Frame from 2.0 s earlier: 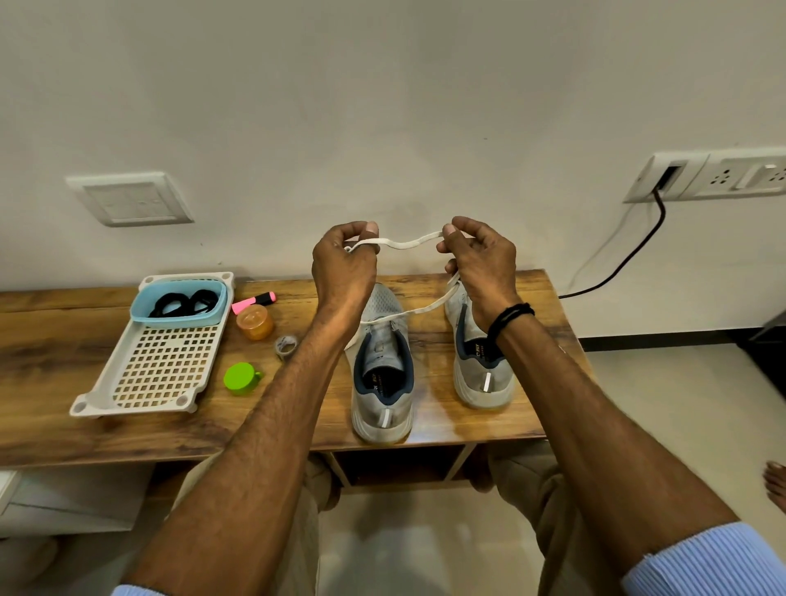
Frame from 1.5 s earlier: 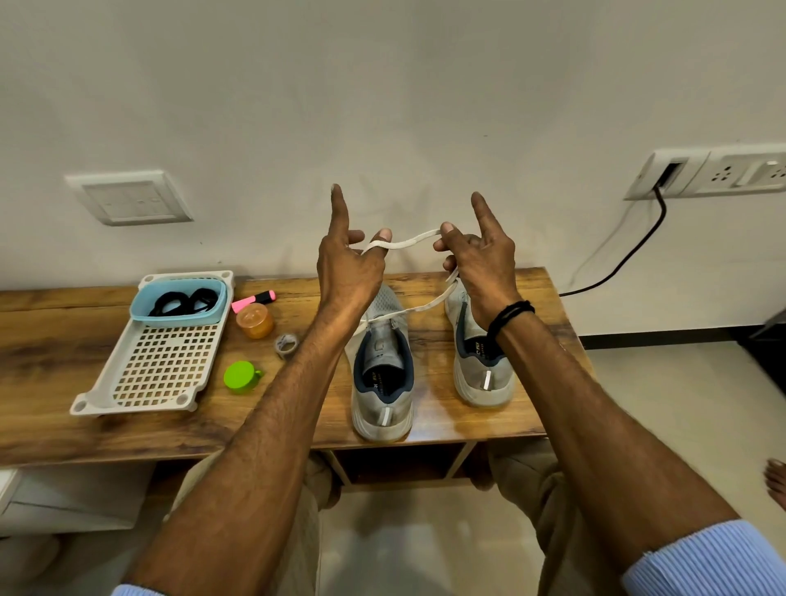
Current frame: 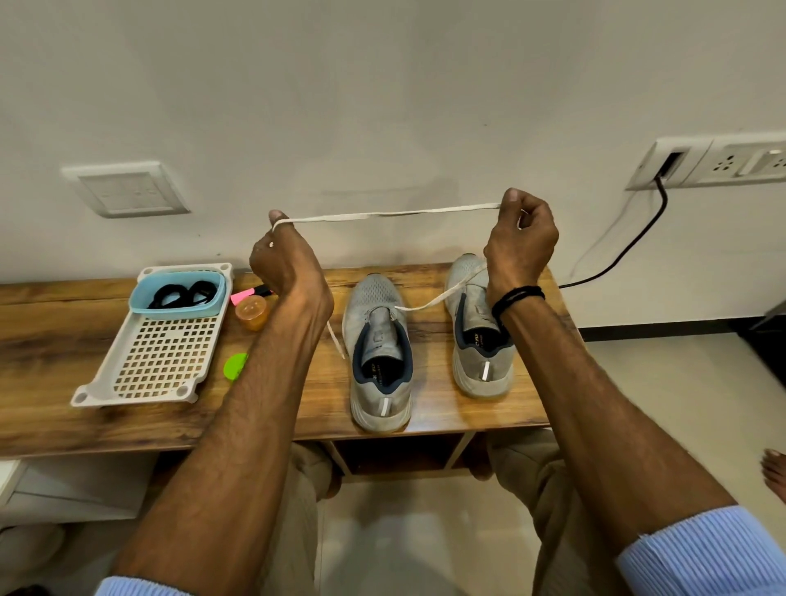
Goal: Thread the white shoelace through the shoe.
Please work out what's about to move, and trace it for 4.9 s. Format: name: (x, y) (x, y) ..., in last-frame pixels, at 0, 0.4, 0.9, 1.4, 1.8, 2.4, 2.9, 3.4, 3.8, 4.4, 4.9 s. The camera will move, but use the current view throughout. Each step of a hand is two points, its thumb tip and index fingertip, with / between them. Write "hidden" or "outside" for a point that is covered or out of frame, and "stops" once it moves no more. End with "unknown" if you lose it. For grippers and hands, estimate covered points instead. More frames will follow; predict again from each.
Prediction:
white shoelace: (393, 214) (409, 238) (402, 234) (411, 219) (401, 242) (408, 253) (407, 264) (408, 267) (409, 264) (414, 227) (404, 247)
left hand: (279, 224)/(298, 234) (408, 248)/(399, 215) (330, 219)/(331, 217) (379, 213)/(377, 239) (391, 226)/(399, 244) (396, 231)/(397, 241) (392, 233)/(392, 241) (392, 234)/(392, 241) (394, 230)/(396, 240) (384, 226)/(385, 243) (398, 219)/(397, 232)
right hand: (512, 191)/(506, 201) (427, 229)/(420, 231) (463, 209)/(455, 216) (453, 212)/(443, 212) (402, 254)/(400, 251) (413, 236)/(419, 222) (454, 200)/(487, 187) (474, 197)/(502, 178) (445, 212)/(441, 214) (454, 221)/(445, 226) (406, 241)/(403, 252)

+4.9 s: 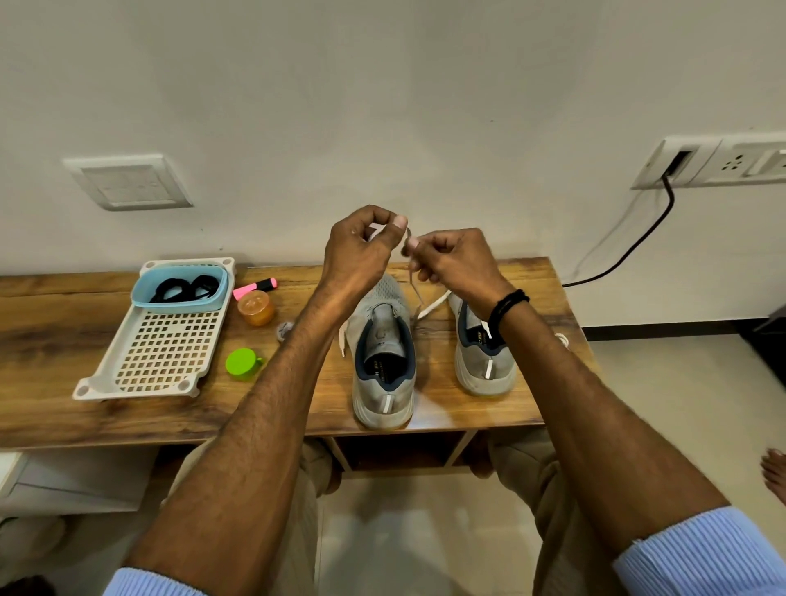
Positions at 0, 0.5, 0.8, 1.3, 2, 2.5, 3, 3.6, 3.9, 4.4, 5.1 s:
white shoelace: (409, 243) (410, 250) (407, 254) (417, 229) (412, 259) (404, 261) (423, 306) (423, 315) (422, 317) (422, 317) (432, 295)
left hand: (403, 215)/(402, 228) (397, 213)/(396, 224) (402, 212)/(404, 224) (397, 218)/(397, 229) (399, 221)/(404, 233) (392, 228)/(399, 239) (385, 247)/(389, 250) (364, 243)/(357, 229) (366, 243)/(362, 238) (367, 243)/(345, 230) (374, 327)/(362, 319)
right hand: (412, 237)/(407, 249) (422, 225)/(447, 179) (427, 233)/(421, 219) (455, 221)/(481, 195) (410, 235)/(408, 247) (409, 251)/(409, 250) (402, 258)/(401, 257) (381, 251)/(385, 244) (386, 247)/(385, 247) (387, 246)/(387, 247) (379, 299)/(374, 298)

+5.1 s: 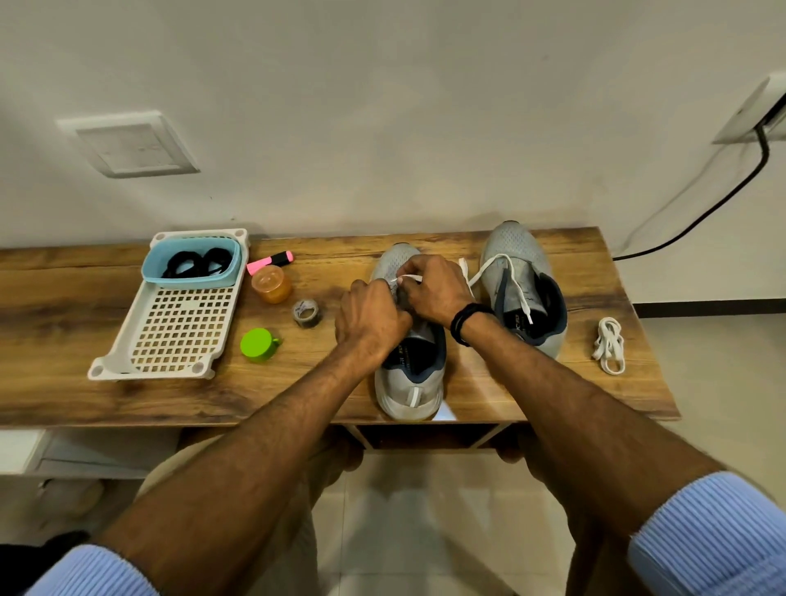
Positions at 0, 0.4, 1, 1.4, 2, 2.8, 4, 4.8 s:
white shoelace: (464, 273) (472, 275) (481, 266) stops
grey sneaker with navy lining: (408, 334) (408, 333) (397, 347) stops
left hand: (399, 309)/(384, 299) (397, 300)/(391, 298) (399, 300)/(386, 290) (397, 299)/(381, 294) (387, 305)/(381, 306) (389, 302)/(382, 309) (387, 298)/(381, 304) (391, 289)/(385, 304)

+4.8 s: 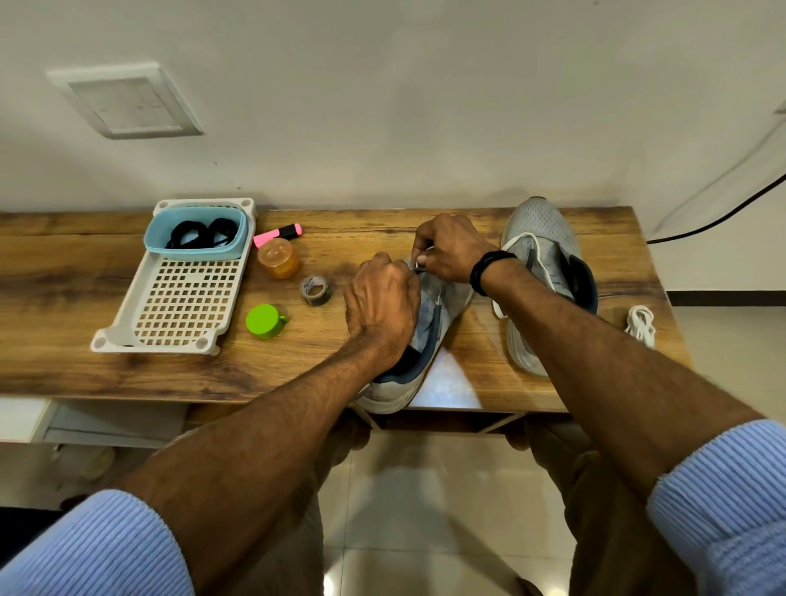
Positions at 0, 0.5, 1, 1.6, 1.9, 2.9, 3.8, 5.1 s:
white shoelace: (506, 246) (505, 248) (504, 249) (505, 246) (460, 271) (458, 237) (452, 241) (445, 241)
left hand: (406, 268)/(399, 283) (404, 267)/(398, 282) (410, 272)/(407, 281) (408, 271)/(413, 269) (407, 276)/(408, 260) (402, 286)/(402, 276) (395, 275)/(394, 275) (390, 268)/(378, 270)
right hand: (425, 258)/(417, 261) (420, 266)/(412, 269) (423, 263)/(416, 263) (422, 257)/(414, 249) (429, 227)/(438, 211) (423, 278)/(430, 272) (425, 275)/(422, 275) (401, 285)/(415, 278)

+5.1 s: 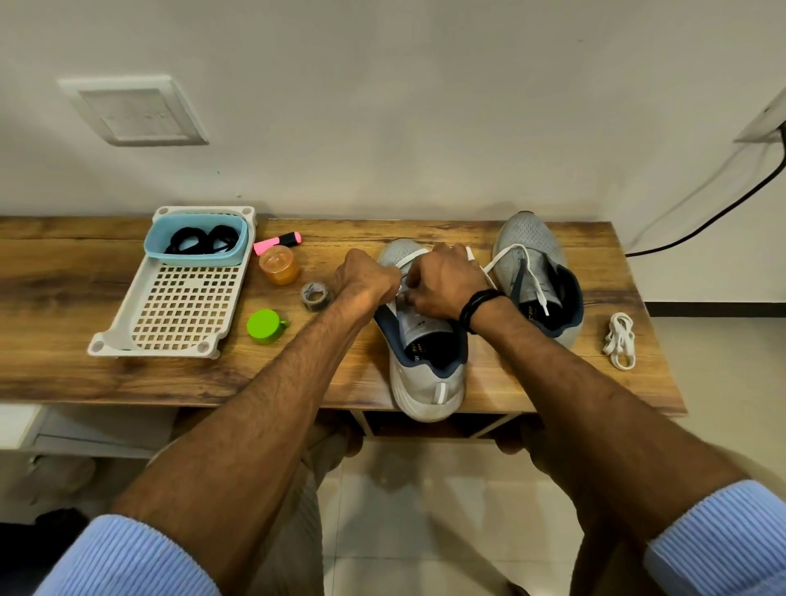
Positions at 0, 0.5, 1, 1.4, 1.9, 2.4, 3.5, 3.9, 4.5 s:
white shoelace: (442, 251) (457, 254) (445, 248) (401, 255) (421, 252) (394, 262) (390, 277) (395, 249) (390, 289)
grey sneaker with navy lining: (420, 331) (417, 332) (416, 328) (412, 317) (403, 319) (408, 319) (406, 299) (409, 305) (410, 296)
left hand: (390, 275)/(377, 277) (390, 285)/(378, 280) (387, 265)/(371, 269) (379, 263)/(365, 267) (378, 268)/(379, 274) (386, 285)/(379, 291) (377, 266)/(369, 275) (385, 263)/(374, 273) (382, 259)/(368, 268)
right hand: (400, 291)/(413, 285) (399, 298)/(408, 282) (405, 295)/(419, 303) (391, 295)/(404, 297) (396, 280)/(397, 279) (396, 277)/(402, 282) (405, 266)/(420, 268) (392, 268)/(398, 269) (425, 419)/(426, 407)

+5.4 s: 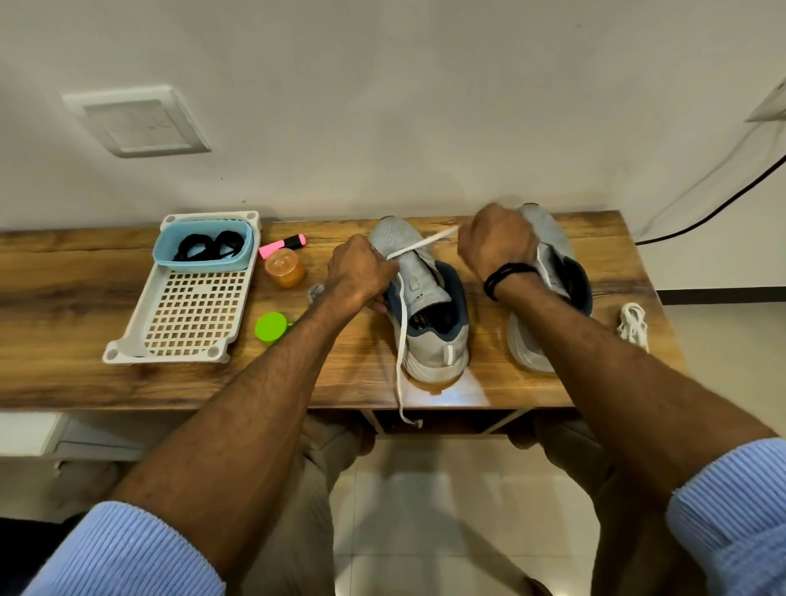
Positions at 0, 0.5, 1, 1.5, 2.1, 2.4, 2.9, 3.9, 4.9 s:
white shoelace: (418, 245) (430, 248) (418, 173) (431, 245) (434, 249) (432, 249) (430, 253) (422, 248) (398, 198)
left hand: (391, 265)/(383, 272) (401, 242)/(390, 230) (364, 158)/(367, 158) (392, 220)/(384, 205) (410, 249)/(409, 247) (420, 275)/(415, 269) (406, 267)/(397, 243) (416, 242)/(407, 226) (347, 194)/(334, 194)
right hand: (470, 221)/(479, 232) (450, 197)/(445, 202) (465, 193)/(463, 201) (447, 220)/(449, 216) (448, 215)/(444, 212) (455, 219)/(455, 216) (443, 246)/(446, 235) (416, 217)/(421, 238) (453, 197)/(455, 219)

